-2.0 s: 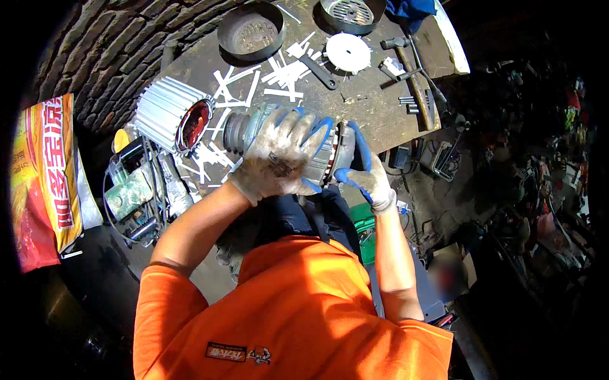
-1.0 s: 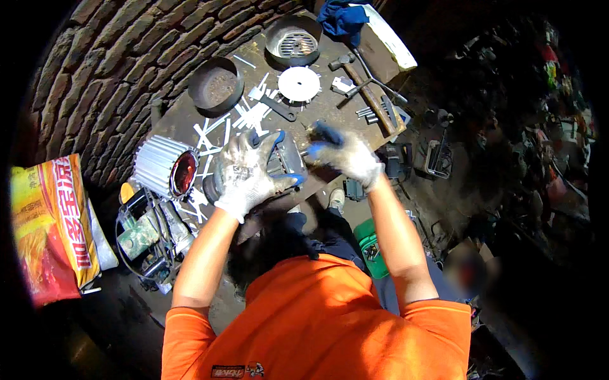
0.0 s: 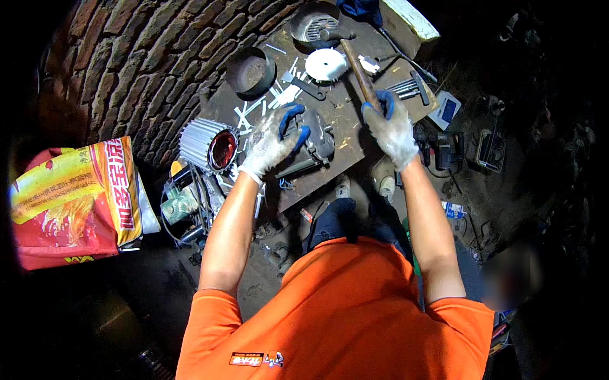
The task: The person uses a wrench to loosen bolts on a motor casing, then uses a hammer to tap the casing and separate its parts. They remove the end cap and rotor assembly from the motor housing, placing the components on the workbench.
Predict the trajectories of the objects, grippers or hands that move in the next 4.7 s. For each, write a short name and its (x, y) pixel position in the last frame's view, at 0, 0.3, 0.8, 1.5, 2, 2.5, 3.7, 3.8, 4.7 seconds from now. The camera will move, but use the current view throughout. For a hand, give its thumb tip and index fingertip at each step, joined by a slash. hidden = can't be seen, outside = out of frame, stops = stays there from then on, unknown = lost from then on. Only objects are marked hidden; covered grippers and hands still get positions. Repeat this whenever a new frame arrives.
wooden-handled hammer: (360, 74) (385, 138) (376, 164) (384, 153) (401, 134) (350, 155) (404, 136) (385, 136) (347, 153)
left hand: (303, 131)/(296, 109) (299, 117)/(298, 110) (294, 111)/(296, 104) (307, 134)/(305, 107) (304, 132)/(305, 107) (304, 126)/(306, 108) stops
right hand: (365, 108)/(371, 102) (380, 178)/(381, 173) (372, 203)/(375, 204) (376, 181)/(384, 157) (377, 174)/(385, 150) (346, 188)/(352, 159) (390, 166)/(397, 144) (364, 176)/(374, 146) (344, 185)/(343, 157)

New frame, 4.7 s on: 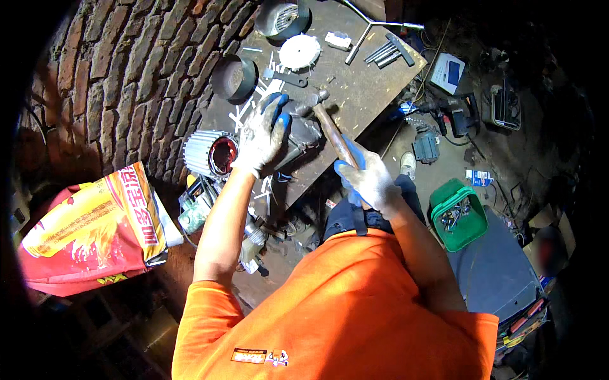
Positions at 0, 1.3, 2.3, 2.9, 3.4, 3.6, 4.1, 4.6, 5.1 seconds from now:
grey electric motor: (285, 139) (285, 139) (280, 141) (277, 142) (276, 142) (278, 143) (271, 145) stops
wooden-handled hammer: (332, 133) (348, 121) (369, 113) (362, 33) (366, 39) stops
left hand: (283, 116)/(280, 97) (285, 120)/(282, 97) (291, 125)/(283, 100) (297, 123)/(286, 97) (259, 101)/(265, 93) (271, 111)/(274, 99) (265, 122)/(272, 108) (276, 119)/(281, 110) (275, 118)/(280, 111)
right hand: (337, 167)/(334, 139) (351, 155)/(354, 127) (372, 150)/(378, 117) (365, 44)/(373, 34) (353, 86)/(346, 71) (319, 92)/(319, 86) (310, 109)/(306, 108) (309, 122)/(304, 119) (291, 114)/(293, 110)

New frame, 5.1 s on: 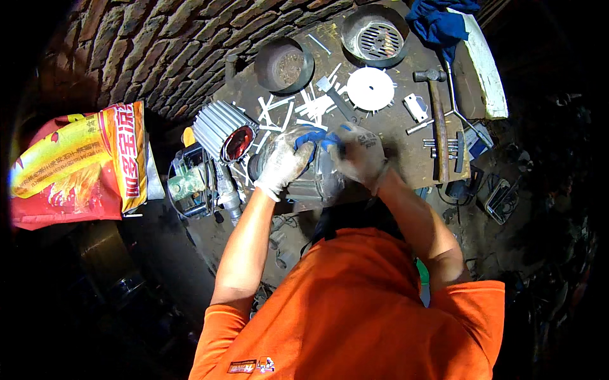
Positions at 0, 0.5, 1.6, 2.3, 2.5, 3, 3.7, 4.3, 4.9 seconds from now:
grey electric motor: (297, 170) (297, 169) (299, 169) (304, 164) stops
round grey motor end cap: (330, 173) (331, 172) (331, 169) (335, 165) (336, 164) (337, 158) stops
left hand: (311, 145)/(319, 136) (308, 144)/(316, 134) (303, 142)/(314, 129) (325, 135)/(322, 129) (328, 135)/(328, 130) (330, 124)/(326, 121) stops
right hand: (328, 145)/(332, 142) (330, 146)/(332, 141) (328, 140)/(326, 139) (370, 141)/(379, 128) (363, 136)/(371, 128) (350, 189)/(350, 174) (342, 186)/(354, 184) (334, 194)/(346, 190) (336, 192)/(343, 197)

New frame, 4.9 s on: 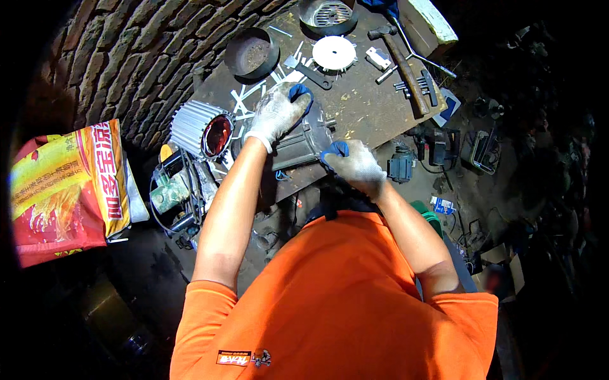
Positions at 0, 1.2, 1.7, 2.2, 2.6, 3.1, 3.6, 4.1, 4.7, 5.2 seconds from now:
grey electric motor: (285, 138) (287, 138) (284, 139) (285, 139) (274, 144) stops
round grey motor end cap: (319, 127) (318, 127) (315, 131) (310, 137) (279, 144) (282, 145) (280, 146) (277, 147) stops
left hand: (305, 97)/(296, 93) (306, 99)/(303, 98) (303, 98)/(297, 98) (306, 119)/(287, 100) (276, 147)/(262, 115) (275, 145)/(263, 116) (274, 144)/(258, 116) (269, 146)/(256, 115) (268, 149)/(255, 118) (270, 148)/(249, 120)
right hand: (326, 155)/(334, 163) (326, 158)/(333, 166) (327, 152)/(331, 166) (322, 133)/(326, 133) (309, 155)/(307, 148) (331, 105)/(335, 86) (334, 96)/(333, 98) (327, 102)/(325, 99) (336, 108)/(336, 87) (322, 139)/(309, 133)

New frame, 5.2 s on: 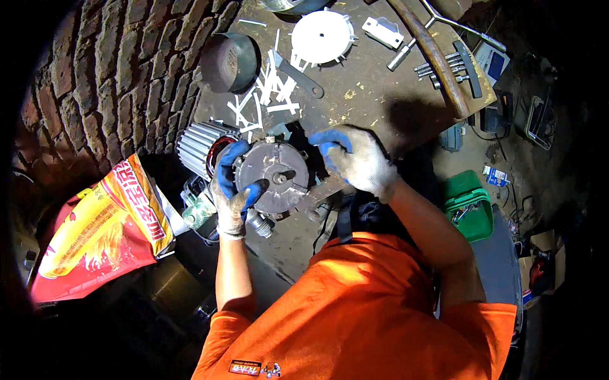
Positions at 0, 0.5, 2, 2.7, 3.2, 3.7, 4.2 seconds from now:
grey electric motor: (270, 176) (271, 176) (274, 173) (279, 169) (284, 159) (284, 159) (288, 156)
round grey motor end cap: (273, 177) (274, 177) (275, 175) (280, 173) (324, 150) (321, 152) (325, 148)
wooden-handled hammer: (432, 50) (432, 50) (432, 50) (416, 32) (412, 29) (382, 164) (412, 163)
left hand: (261, 185)/(242, 146) (263, 184)/(241, 146) (265, 181)/(246, 142) (274, 173)/(257, 140) (324, 142)/(297, 113) (304, 159)/(271, 116) (309, 152)/(272, 112)
right hand: (330, 150)/(315, 143) (311, 151)/(308, 134) (324, 157)/(315, 146) (430, 79)/(446, 44) (422, 62)/(434, 60) (382, 198)/(382, 173) (382, 199)/(384, 185)

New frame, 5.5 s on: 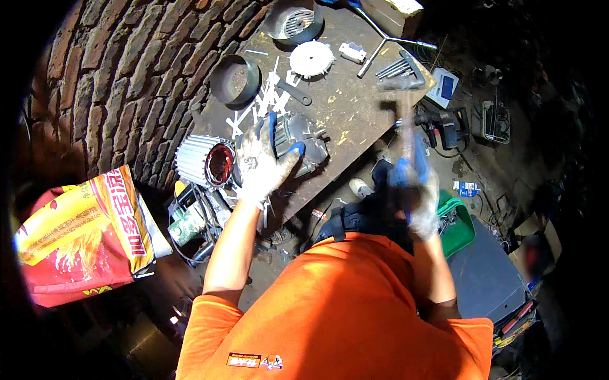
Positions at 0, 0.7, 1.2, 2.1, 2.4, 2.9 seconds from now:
grey electric motor: (283, 150) (281, 151) (279, 152) (274, 152) (268, 160) (268, 160)
round grey motor end cap: (312, 141) (312, 142) (310, 142) (309, 135) (300, 138) (300, 138)
wooden-handled hammer: (406, 125) (344, 151) (350, 168) (356, 113) (355, 132) (355, 132)
left hand: (297, 152)/(268, 117) (299, 155)/(267, 117) (299, 152)/(266, 117) (303, 146)/(271, 110) (347, 183)/(326, 142) (421, 218)/(432, 198)
right hand: (402, 166)/(397, 148) (347, 174)/(349, 152) (357, 195)/(356, 169) (359, 129)/(360, 116) (377, 155)/(380, 132) (486, 119)/(474, 123)

